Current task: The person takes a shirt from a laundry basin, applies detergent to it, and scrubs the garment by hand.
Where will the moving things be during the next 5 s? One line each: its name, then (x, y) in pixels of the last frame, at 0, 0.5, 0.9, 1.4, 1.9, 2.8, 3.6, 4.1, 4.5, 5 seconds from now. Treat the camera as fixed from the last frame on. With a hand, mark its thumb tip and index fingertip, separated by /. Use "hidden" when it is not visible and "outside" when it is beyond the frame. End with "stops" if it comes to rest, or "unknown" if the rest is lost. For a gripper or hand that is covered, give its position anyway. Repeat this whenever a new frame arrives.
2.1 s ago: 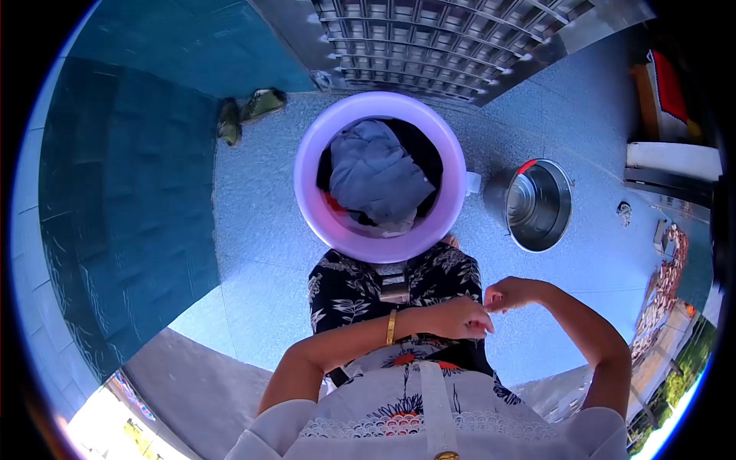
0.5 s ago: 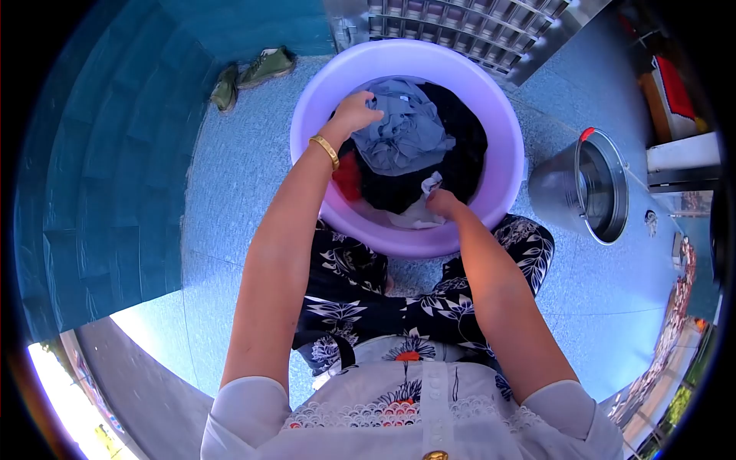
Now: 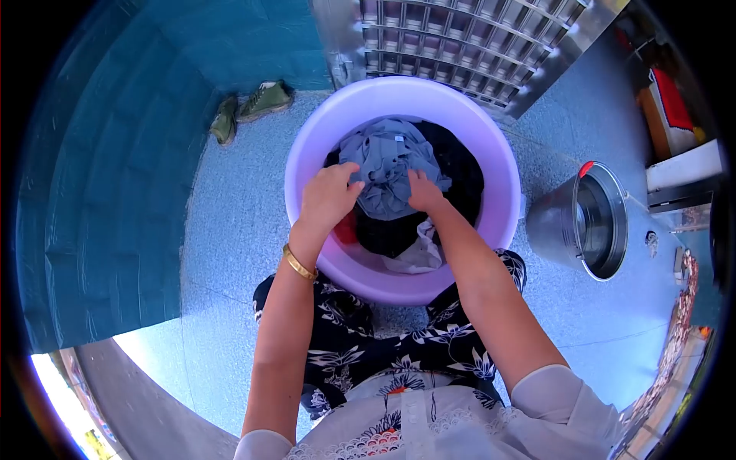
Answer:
blue-grey shirt: (389, 167) (404, 181) (402, 161) (404, 184) (392, 161) (432, 179) (457, 79) (442, 87) (424, 193) (472, 151)
left hand: (361, 185)/(354, 167) (392, 184)/(387, 169) (406, 202)/(396, 179) (425, 176)/(416, 150) (401, 145)/(413, 134) (364, 120)/(369, 113) (430, 133)/(417, 160) (334, 55)/(349, 51) (386, 193)/(390, 195) (453, 80)/(452, 86)
right hand: (413, 198)/(412, 170) (404, 251)/(404, 239) (436, 146)/(429, 143) (406, 173)/(415, 174) (429, 232)/(434, 190) (495, 174)/(487, 164) outside (567, 58)/(557, 47) (524, 217)/(524, 210) (484, 116)/(473, 108)

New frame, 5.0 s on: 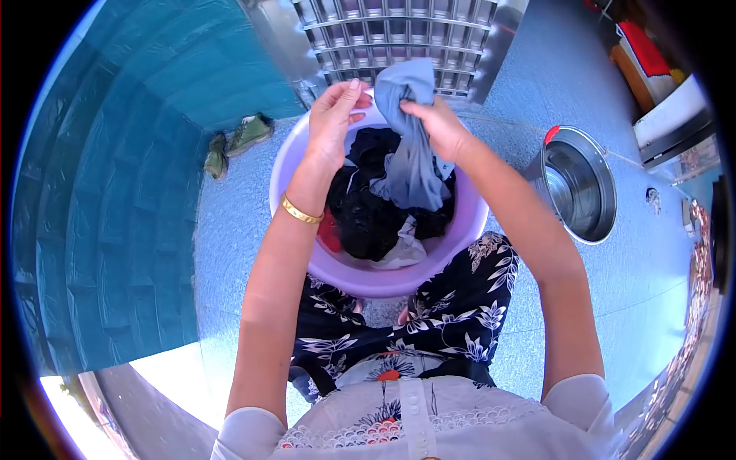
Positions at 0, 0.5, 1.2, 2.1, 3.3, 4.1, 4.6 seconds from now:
blue-grey shirt: (408, 138) (364, 75) (361, 165) (369, 177) (372, 153) (359, 202) (351, 187)
left hand: (357, 83)/(365, 87) (332, 101)/(332, 73) (305, 125)/(298, 122) (371, 153)/(372, 152) (378, 175)/(367, 163) (376, 170)/(374, 158) (327, 132)/(340, 138)
right hand: (402, 104)/(394, 100) outside (423, 131)/(429, 131) (380, 147)/(382, 150) (383, 101)/(376, 101) (365, 155)/(366, 155) (402, 148)/(406, 134)

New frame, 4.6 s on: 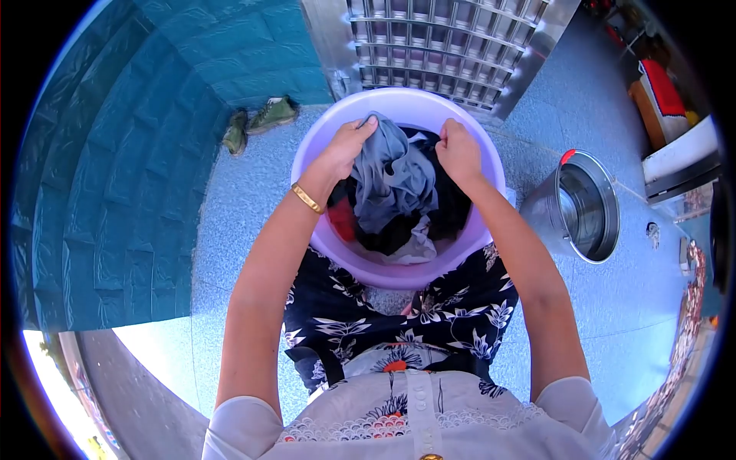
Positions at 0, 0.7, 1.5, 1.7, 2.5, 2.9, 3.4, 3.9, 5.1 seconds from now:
blue-grey shirt: (389, 172) (398, 180) (398, 186) (394, 176) (414, 200) (438, 205) (393, 176) (391, 139) (389, 170)
left hand: (375, 117)/(384, 125) (368, 172)/(363, 151) (386, 138)/(393, 140) (449, 158)/(454, 158) (429, 160)/(431, 155) (498, 197)/(500, 189) (311, 175)/(298, 161) (381, 102)/(384, 96) (376, 171)/(380, 174)
right hand: (439, 145)/(445, 132) (440, 132)/(426, 128) (440, 160)/(439, 144) (404, 179)/(401, 173) (410, 174)/(401, 173) (396, 188)/(388, 192) (481, 114)/(474, 109) (435, 72)/(426, 34) (420, 132)/(390, 141)

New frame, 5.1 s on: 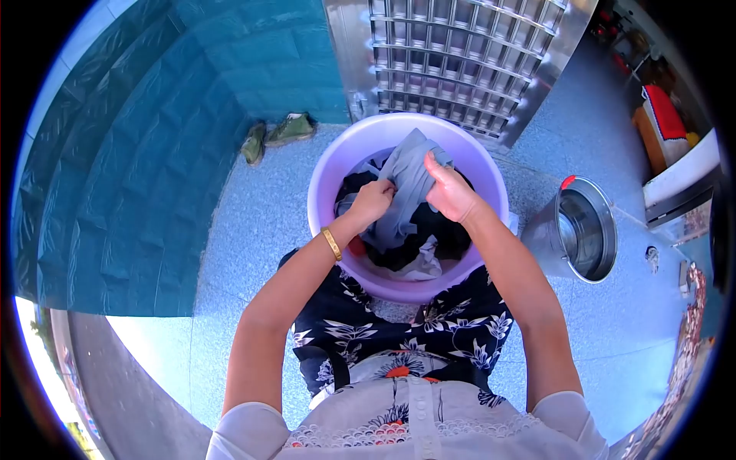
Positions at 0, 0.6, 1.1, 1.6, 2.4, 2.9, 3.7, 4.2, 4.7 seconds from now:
blue-grey shirt: (403, 184) (427, 161) (405, 160) (398, 204) (364, 149) (354, 139) (407, 192) (407, 215) (404, 217)
left hand: (390, 185)/(394, 189) (416, 163)/(414, 154) (324, 91)/(319, 89) (396, 172)/(391, 151) (343, 56)/(364, 57) (330, 47)/(358, 41) (346, 155)/(350, 152) (371, 196)/(372, 193) (374, 186)/(375, 185)
right hand: (433, 150)/(406, 157) (436, 156)/(439, 140) (462, 165)/(483, 151) (394, 167)/(398, 169) (391, 217)/(387, 223) (377, 207)/(376, 213) (486, 214)/(487, 210) (452, 230)/(449, 222) (447, 242)/(448, 247)

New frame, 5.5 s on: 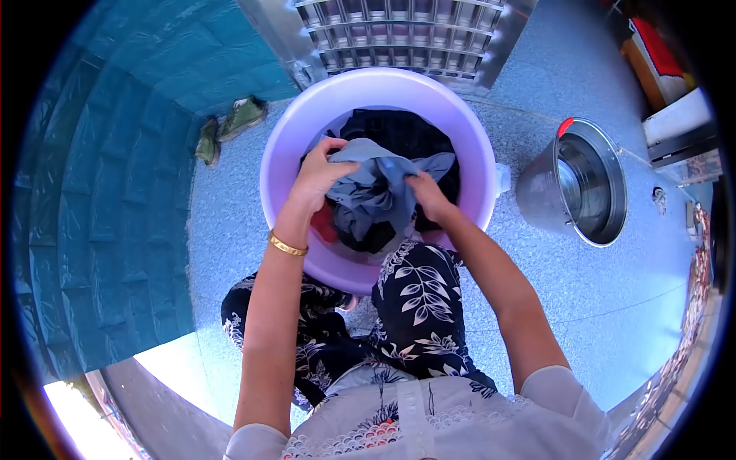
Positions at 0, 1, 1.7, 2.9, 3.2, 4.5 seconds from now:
blue-grey shirt: (377, 186) (394, 188) (392, 187) (371, 189) (338, 205) (358, 209)
small translucent detergent container: (503, 178) (502, 175) (491, 229) (488, 245) hidden hidden
left hand: (358, 164)/(350, 147) (355, 215)/(338, 211) (330, 193)/(337, 194) (316, 152)/(336, 150) (284, 154)/(302, 151) (308, 160)/(325, 172)
right hand: (403, 181)/(396, 174) (488, 196)/(492, 186) (460, 242)/(469, 229) (458, 125)/(456, 129) (326, 169)/(316, 165) (307, 207)/(321, 207)

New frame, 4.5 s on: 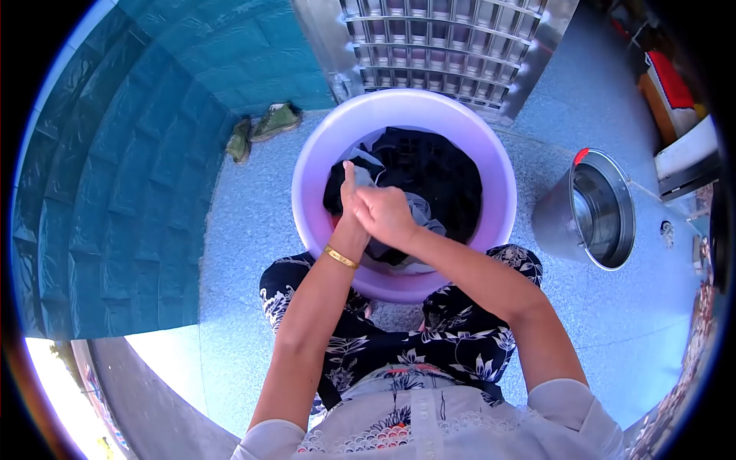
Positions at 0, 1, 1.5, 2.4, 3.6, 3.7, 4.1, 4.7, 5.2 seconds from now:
blue-grey shirt: (397, 213) (400, 220) (393, 212) (390, 196) (396, 212) (400, 211) (400, 207) (384, 195) (392, 198)
left hand: (353, 164)/(367, 177) (378, 158)/(390, 169) (365, 166)/(375, 173) (379, 147)/(379, 139) (373, 163)/(382, 170) (370, 168)/(378, 175) (368, 162)/(376, 172) (355, 140)/(354, 135) (346, 148)/(368, 159)
right hand: (353, 204)/(365, 206) (383, 175)/(388, 183) (369, 190)/(374, 192) (401, 160)/(404, 168) (369, 184)/(379, 194) (363, 198)/(376, 205) (367, 193)/(377, 200) (406, 189)/(406, 182) (355, 199)/(358, 192)

